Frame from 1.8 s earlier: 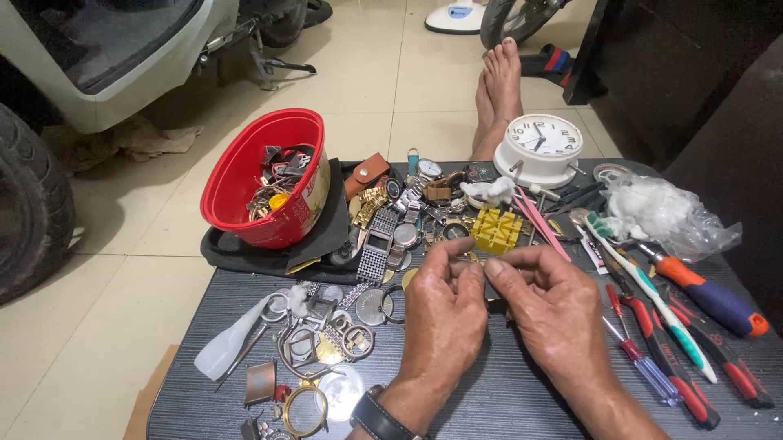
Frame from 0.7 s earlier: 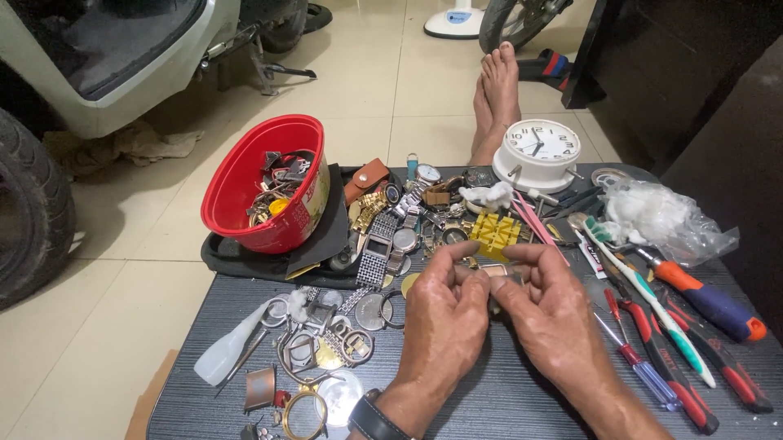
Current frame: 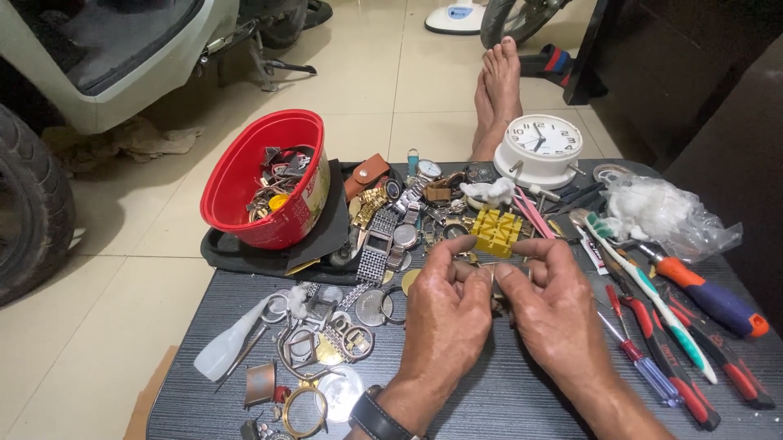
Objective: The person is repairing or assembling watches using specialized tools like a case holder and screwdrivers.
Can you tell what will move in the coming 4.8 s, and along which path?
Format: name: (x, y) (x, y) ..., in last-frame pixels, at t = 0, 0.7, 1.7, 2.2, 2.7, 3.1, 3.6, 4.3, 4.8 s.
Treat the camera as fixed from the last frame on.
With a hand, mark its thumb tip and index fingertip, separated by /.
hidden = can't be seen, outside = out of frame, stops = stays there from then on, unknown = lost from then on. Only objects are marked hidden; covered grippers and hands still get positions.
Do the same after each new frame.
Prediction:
left hand: (483, 276)/(476, 240) (488, 279)/(479, 236) (482, 277)/(493, 270) (473, 274)/(480, 250) (475, 273)/(470, 240) (471, 277)/(472, 246) (491, 280)/(497, 261) (484, 271)/(480, 260) (496, 278)/(489, 276)
right hand: (507, 275)/(516, 247) (505, 277)/(518, 245) (498, 285)/(508, 252) (495, 279)/(511, 247) (495, 284)/(511, 249) (505, 280)/(516, 246) (507, 281)/(518, 244) (503, 282)/(503, 259) (514, 275)/(516, 248)

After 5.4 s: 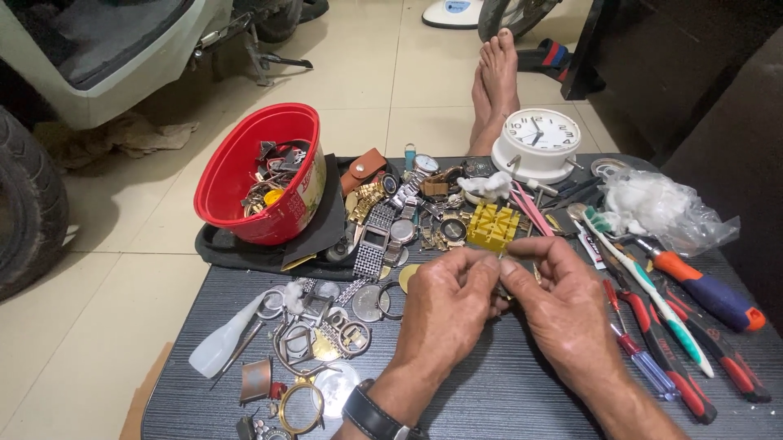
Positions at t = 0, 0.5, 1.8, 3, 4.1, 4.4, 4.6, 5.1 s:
left hand: (497, 270)/(504, 271) (477, 259)/(483, 258) (472, 256)/(479, 258) (485, 272)/(492, 254) (490, 278)/(493, 257) stops
right hand: (506, 274)/(510, 251) (493, 276)/(495, 266) (497, 274)/(509, 239) (503, 272)/(514, 237) stops

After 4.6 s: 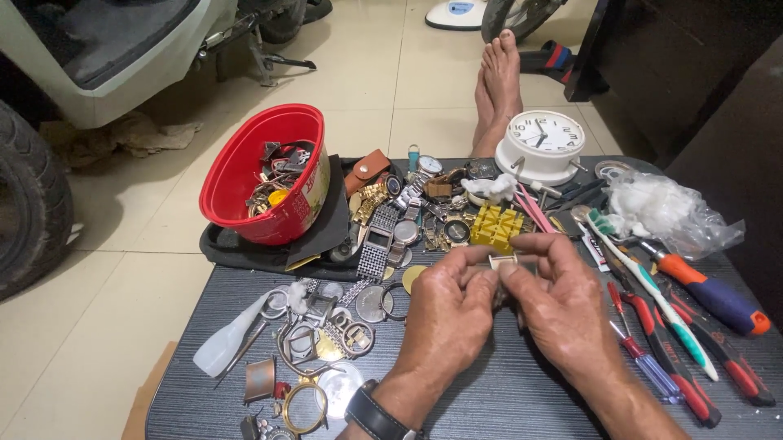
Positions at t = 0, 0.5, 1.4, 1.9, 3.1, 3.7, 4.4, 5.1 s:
copper rectangular watch case piece: (502, 263) (500, 263) (488, 259) (492, 262) (501, 265) (502, 266) (493, 270) (485, 263)
small dark sandpaper piece: (524, 264) (527, 267) hidden hidden hidden hidden (513, 277) (508, 271)
left hand: (492, 281)/(498, 256) (493, 280)/(499, 261) (485, 271)/(487, 252) (491, 273)/(495, 257) (490, 276)/(503, 259) (491, 277)/(505, 261) (477, 270)/(491, 254) (489, 275)/(487, 244)
right hand: (510, 275)/(515, 244) (507, 272)/(518, 240) (503, 276)/(509, 254) (508, 274)/(512, 267) (508, 277)/(511, 273) (510, 277)/(511, 271) (518, 272)/(522, 259) (519, 272)/(521, 255)

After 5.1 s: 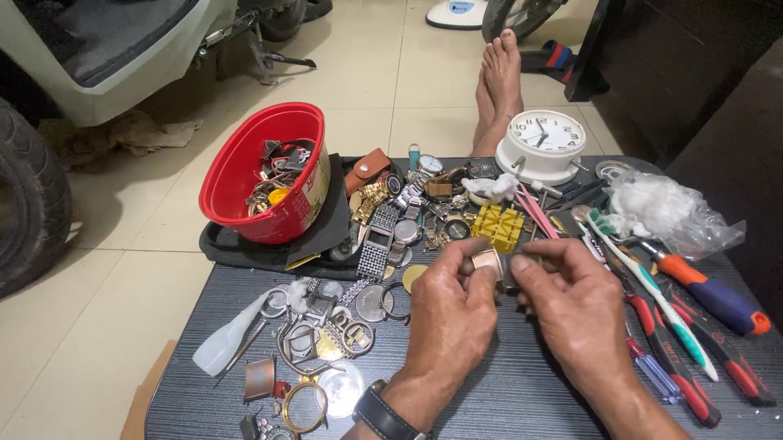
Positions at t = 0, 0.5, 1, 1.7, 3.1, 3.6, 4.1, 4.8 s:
copper rectangular watch case piece: (486, 263) (401, 254) hidden hidden (355, 293) stops
silver calculator watch: (379, 243) (379, 243) (379, 243) (378, 242) (363, 246) stops
left hand: (489, 275)/(488, 244) (394, 258)/(388, 232) (353, 274)/(356, 264) (377, 275)/(349, 262) (314, 241)/(321, 233) (302, 299)/(297, 288) (309, 291)/(277, 288) (317, 291)/(310, 291)
right hand: (520, 272)/(522, 255) (514, 274)/(521, 253) (506, 278)/(510, 259) stops

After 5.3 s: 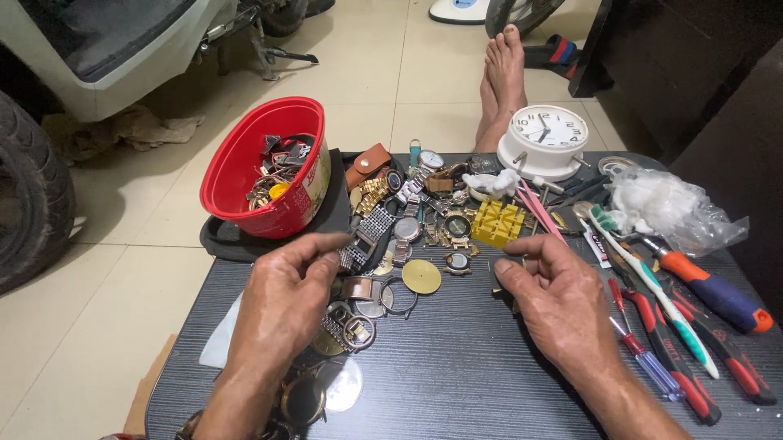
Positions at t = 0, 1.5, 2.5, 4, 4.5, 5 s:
short silver watch band piece: hidden (285, 231) (484, 259) (496, 254) (489, 260) (496, 257)
left hand: (331, 262)/(348, 241) (282, 242)/(285, 215) (478, 271)/(482, 262) (491, 269)/(493, 258) (483, 272)/(488, 247) (492, 289)/(491, 229)
right hand: (504, 271)/(508, 256) (505, 272)/(509, 254) (495, 286)/(488, 264) (505, 270)/(495, 258) (520, 260)/(521, 244) (505, 265)/(513, 249)

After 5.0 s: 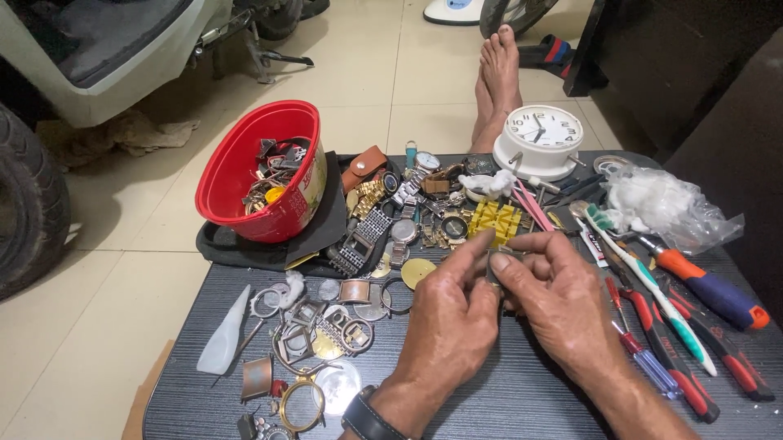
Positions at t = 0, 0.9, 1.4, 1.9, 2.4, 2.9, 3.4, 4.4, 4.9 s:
small dark sandpaper piece: (498, 269) (507, 266) (508, 277) (512, 267) (505, 272) (507, 261) (515, 262) (509, 262) (516, 256)
short silver watch band piece: (492, 259) (516, 249) (491, 261) (510, 247) (483, 263) (510, 253) (510, 281) (510, 282) (515, 276)
left hand: (487, 291)/(486, 231) (497, 292)/(490, 248) (481, 270)/(489, 248) (492, 258)/(494, 291) (481, 261)/(485, 251) (497, 287)/(504, 242) (495, 290)/(488, 236) (497, 290)/(480, 231) (497, 291)/(482, 232)
right hand: (501, 267)/(509, 250) (515, 268)/(525, 232) (515, 267)/(513, 238) (520, 259)/(521, 235) (513, 266)/(512, 244) (510, 272)/(514, 234) (518, 257)/(521, 236) (511, 261)/(524, 231) (522, 251)/(525, 233)

